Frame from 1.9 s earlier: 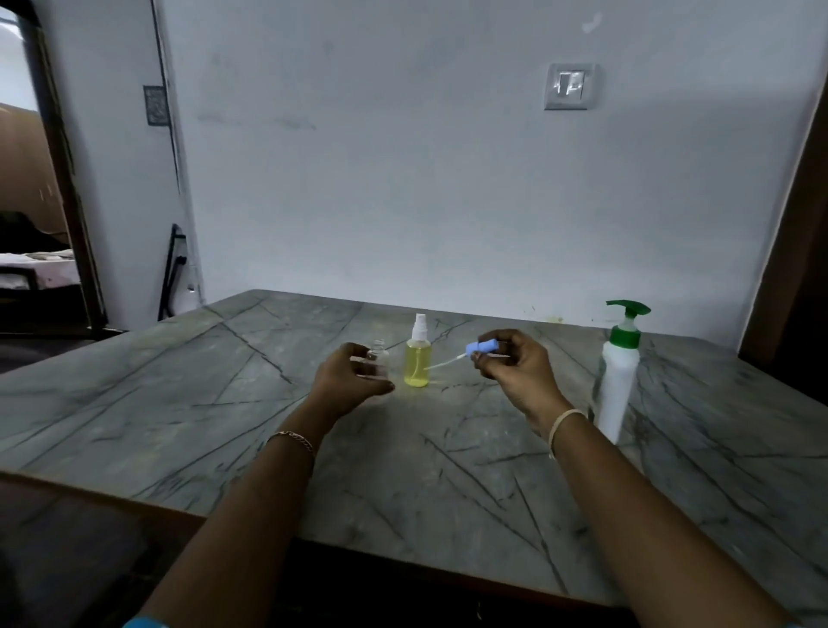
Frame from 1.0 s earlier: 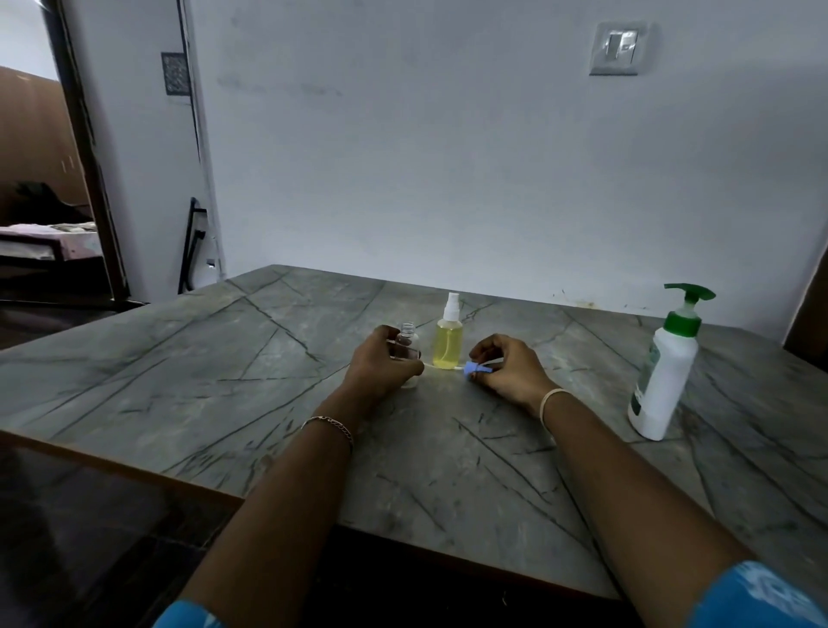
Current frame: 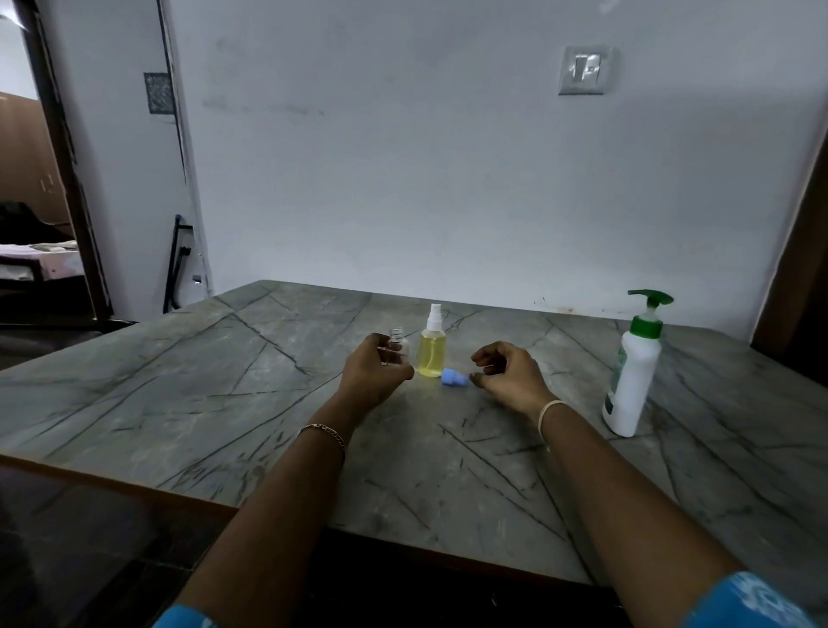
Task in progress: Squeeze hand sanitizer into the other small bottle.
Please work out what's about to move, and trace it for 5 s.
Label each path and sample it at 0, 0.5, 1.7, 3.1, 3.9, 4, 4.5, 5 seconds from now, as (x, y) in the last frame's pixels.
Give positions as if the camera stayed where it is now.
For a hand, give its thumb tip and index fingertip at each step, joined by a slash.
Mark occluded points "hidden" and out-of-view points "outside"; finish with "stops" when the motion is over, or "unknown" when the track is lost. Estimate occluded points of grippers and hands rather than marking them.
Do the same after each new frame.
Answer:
small clear bottle: (396, 354) (486, 373) (535, 380) (537, 384) stops
white sanitizer bottle with green pump: (634, 372) (634, 372) (623, 375) (617, 386) stops
left hand: (413, 371)/(400, 344) (503, 402)/(484, 371) (554, 394)/(542, 367) (559, 380)/(537, 354) (558, 370)/(541, 355) stops
right hand: (471, 379)/(474, 360) (533, 376)/(534, 372) (593, 339)/(673, 272) (576, 388)/(555, 330) (572, 384)/(551, 334) (573, 383)/(552, 331) (574, 395)/(552, 315) (566, 382)/(551, 328)

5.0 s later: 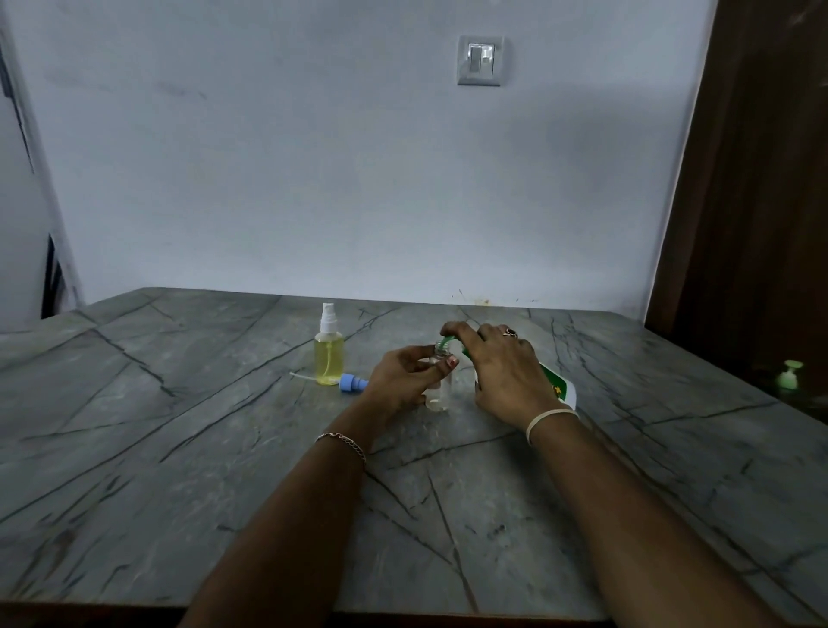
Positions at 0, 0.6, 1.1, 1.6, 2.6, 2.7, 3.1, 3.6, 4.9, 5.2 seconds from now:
right hand: (466, 376)/(447, 320) (476, 377)/(446, 321) (471, 378)/(445, 324) (472, 376)/(445, 324) (481, 376)/(445, 314) (478, 377)/(447, 319) (471, 378)/(445, 316) (493, 379)/(451, 306) (488, 377)/(449, 315) (482, 376)/(450, 320)

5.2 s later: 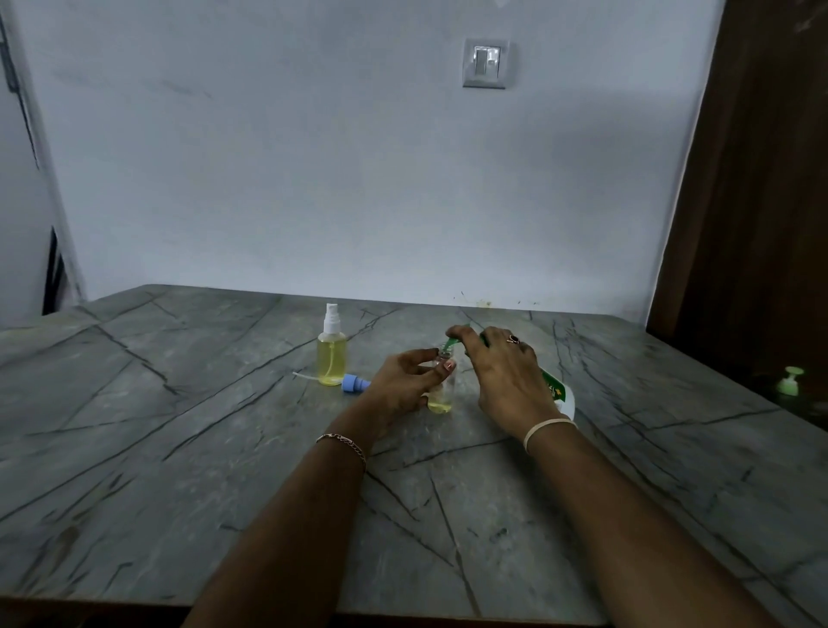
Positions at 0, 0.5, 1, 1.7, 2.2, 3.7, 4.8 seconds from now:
right hand: (484, 379)/(453, 321) (489, 377)/(455, 320) (492, 374)/(451, 314) (470, 388)/(450, 314) (485, 383)/(454, 319) stops

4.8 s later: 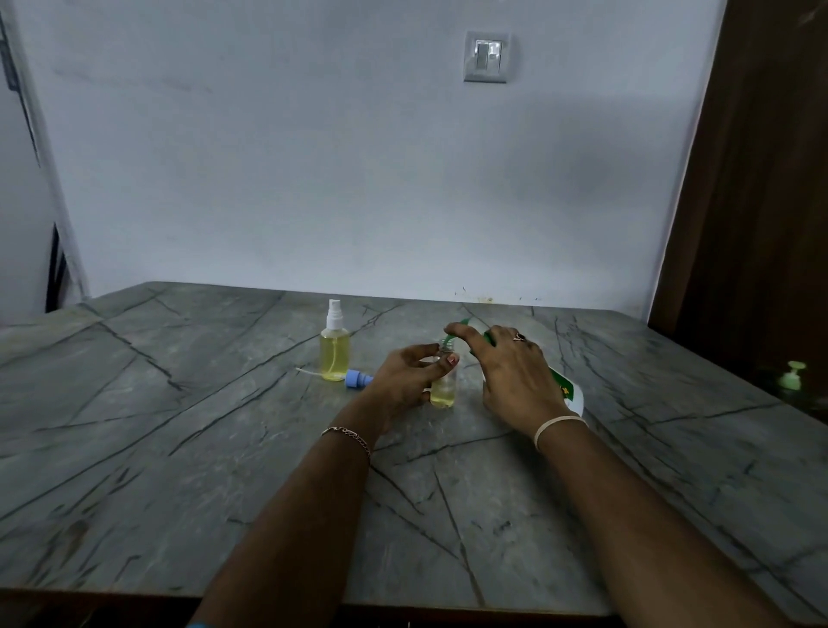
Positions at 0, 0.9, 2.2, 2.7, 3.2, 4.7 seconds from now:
left hand: (456, 355)/(445, 347) (458, 356)/(446, 347) (457, 355)/(446, 348) (457, 356)/(447, 349) (456, 358)/(446, 349) (465, 397)/(447, 357)

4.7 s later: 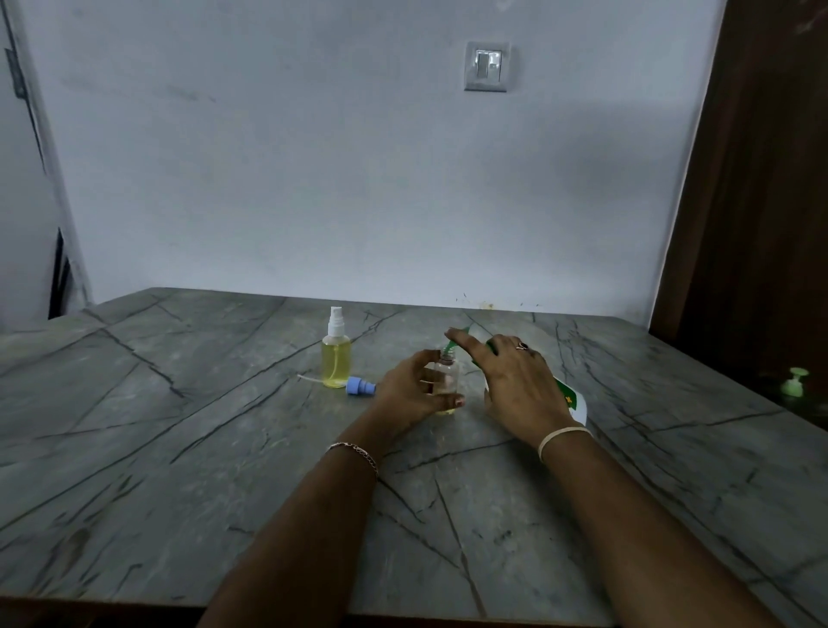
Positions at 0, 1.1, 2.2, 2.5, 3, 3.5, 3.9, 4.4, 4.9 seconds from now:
right hand: (485, 376)/(456, 317) (485, 374)/(456, 323) (483, 379)/(456, 326) (486, 371)/(456, 321) (486, 375)/(455, 321) (485, 373)/(457, 323) (487, 378)/(455, 316) (485, 375)/(457, 320) (462, 393)/(456, 306)

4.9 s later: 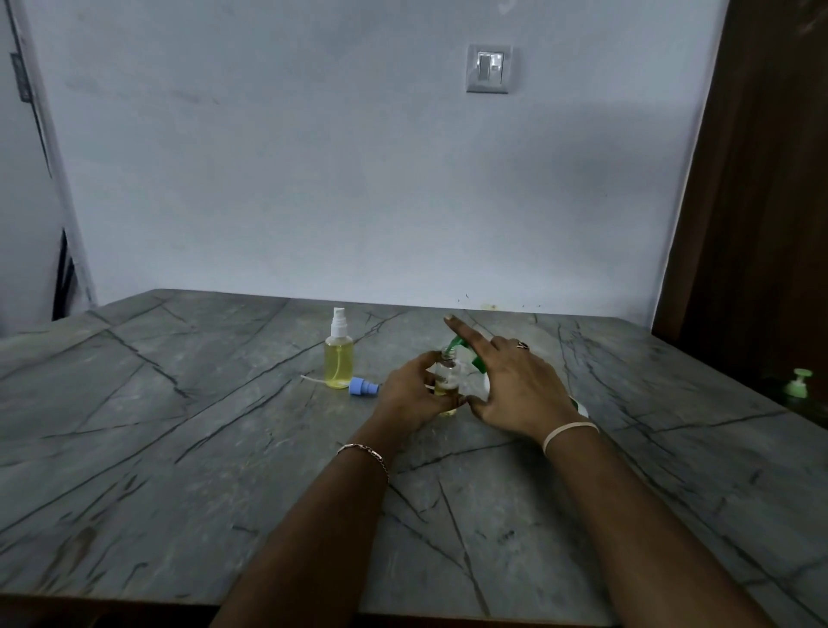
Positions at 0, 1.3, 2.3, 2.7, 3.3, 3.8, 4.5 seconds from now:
right hand: (464, 394)/(458, 307) (478, 382)/(456, 327) stops

